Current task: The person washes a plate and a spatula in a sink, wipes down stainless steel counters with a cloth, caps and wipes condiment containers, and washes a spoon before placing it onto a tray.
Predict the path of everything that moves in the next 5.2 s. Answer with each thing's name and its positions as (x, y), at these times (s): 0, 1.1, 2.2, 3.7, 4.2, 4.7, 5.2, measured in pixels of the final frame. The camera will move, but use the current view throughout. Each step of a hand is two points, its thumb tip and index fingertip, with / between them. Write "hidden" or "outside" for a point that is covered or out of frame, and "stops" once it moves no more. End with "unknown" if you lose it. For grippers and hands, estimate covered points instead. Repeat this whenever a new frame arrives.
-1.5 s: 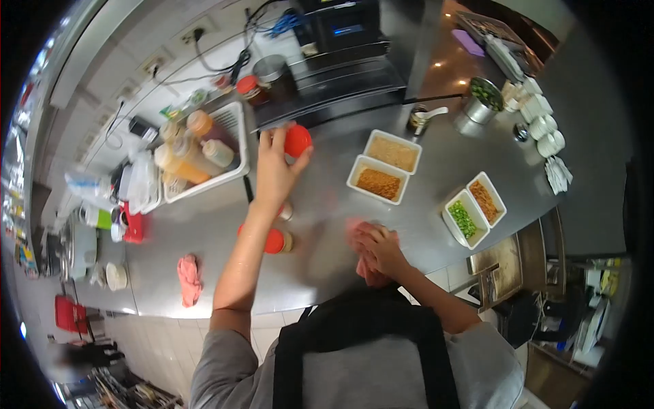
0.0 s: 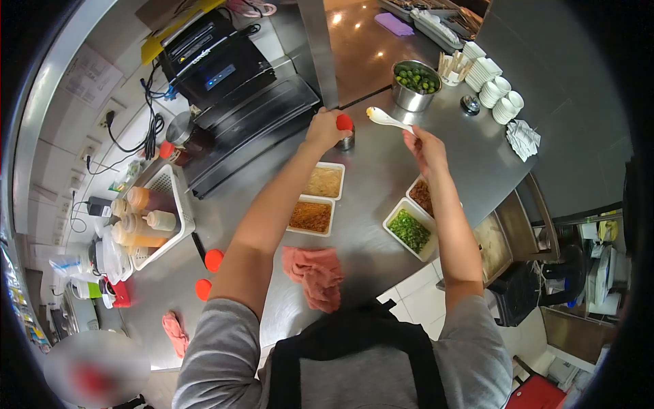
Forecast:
white soup spoon: (386, 119) (416, 261) (237, 281) (551, 348) (574, 367) (589, 355) hidden
large pink cloth: (315, 274) (315, 274) (308, 141) hidden hidden hidden hidden
white tub of pale minced garlic: (324, 181) (288, 187) (242, 193) hidden hidden hidden hidden
white tub of orange fried garlic: (311, 216) (269, 225) (225, 234) hidden hidden hidden hidden
left hand: (351, 134)/(341, 114) (272, 214)/(297, 177) (247, 296)/(260, 300) (535, 336)/(529, 338) (565, 356)/(561, 358) (581, 349)/(578, 350) (581, 370)/(578, 371)
right hand: (416, 126)/(409, 128) (456, 259)/(445, 253) (293, 156)/(293, 143) unknown

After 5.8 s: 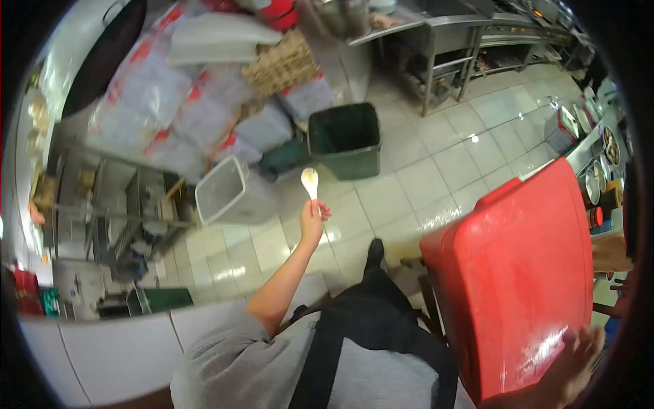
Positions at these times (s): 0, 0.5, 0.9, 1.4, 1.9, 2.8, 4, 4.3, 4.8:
white soup spoon: (311, 184) (336, 102) (404, 35) (415, 13) outside outside outside outside outside
gray-green scouring pad: hidden hidden hidden outside (368, 10) outside outside outside outside
left hand: (314, 202)/(323, 207) (337, 112)/(341, 119) (402, 42)/(405, 49) (416, 17)/(421, 23) (424, 4)/(421, 5) outside outside outside outside
right hand: (552, 296)/(558, 284) (505, 41)/(515, 43) (489, 20)/(496, 23) outside (369, 3)/(362, 2) outside outside outside outside

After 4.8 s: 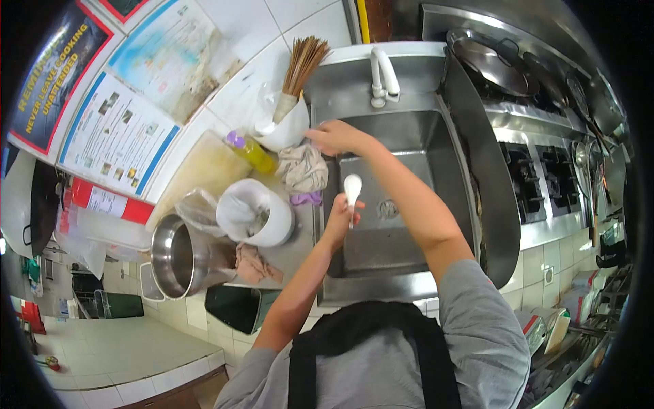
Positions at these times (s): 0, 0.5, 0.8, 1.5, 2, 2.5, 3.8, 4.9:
white soup spoon: (353, 190) (372, 151) (377, 142) (388, 143) (397, 159) (395, 156) (384, 158) (383, 147)
left hand: (352, 207)/(354, 196) (372, 164)/(374, 159) (379, 153)/(381, 147) (389, 145)/(385, 137) (395, 139)/(397, 137) (396, 149)/(395, 145) (382, 165)/(389, 170) (389, 155)/(392, 156)
right hand: (312, 137)/(323, 143) (387, 108)/(390, 100) (391, 104)/(393, 92) (384, 135)/(387, 135) (378, 124)/(378, 131) (387, 99)/(390, 88) (392, 139)/(387, 140) (390, 139)/(387, 140)

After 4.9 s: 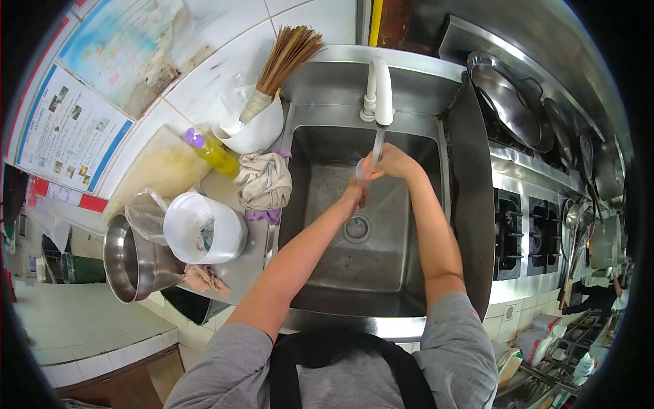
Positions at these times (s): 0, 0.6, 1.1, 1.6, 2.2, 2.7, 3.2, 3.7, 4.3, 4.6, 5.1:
white soup spoon: (361, 172) (279, 267) (172, 372) (151, 338) (160, 351) (132, 332) outside outside outside outside outside
white swivel faucet: (379, 93) (387, 92) (154, 351) hidden hidden hidden hidden hidden hidden hidden hidden
left hand: (366, 181)/(369, 182) (276, 275)/(279, 265) (168, 370)/(165, 369) (148, 384)/(151, 379) (144, 401)/(146, 398) outside outside outside outside outside outside
right hand: (370, 168)/(366, 167) (394, 106)/(390, 118) (173, 368)/(168, 358) (152, 336)/(156, 332) (157, 348)/(157, 343) (132, 330)/(132, 327) outside/(167, 408) outside outside outside outside

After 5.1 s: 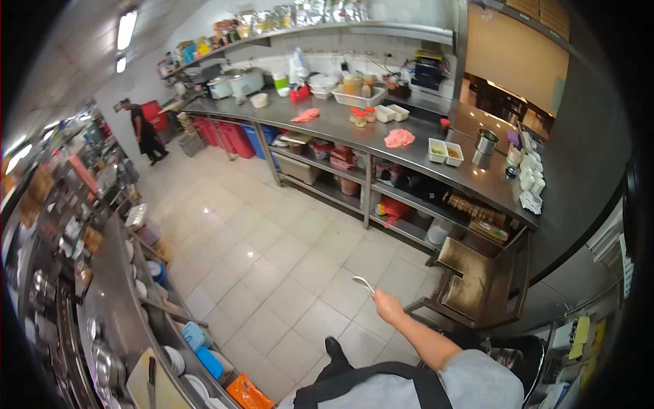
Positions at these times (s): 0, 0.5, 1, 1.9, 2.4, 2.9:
white soup spoon: (364, 284) (393, 268) (395, 121) (387, 139) (446, 117) (523, 140)
small pink cloth: (306, 116) (306, 116) (306, 116) (340, 125) (382, 128) (394, 128)
left hand: (289, 399)/(289, 402) (280, 240)/(280, 241) (269, 226)/(269, 226) (340, 130)/(341, 127) (385, 136)/(388, 133) (396, 135)/(399, 132)
right hand: (377, 299)/(381, 301) (393, 275)/(393, 278) (396, 129)/(400, 128) (386, 141)/(385, 146) (439, 122)/(441, 126) (518, 144)/(519, 149)

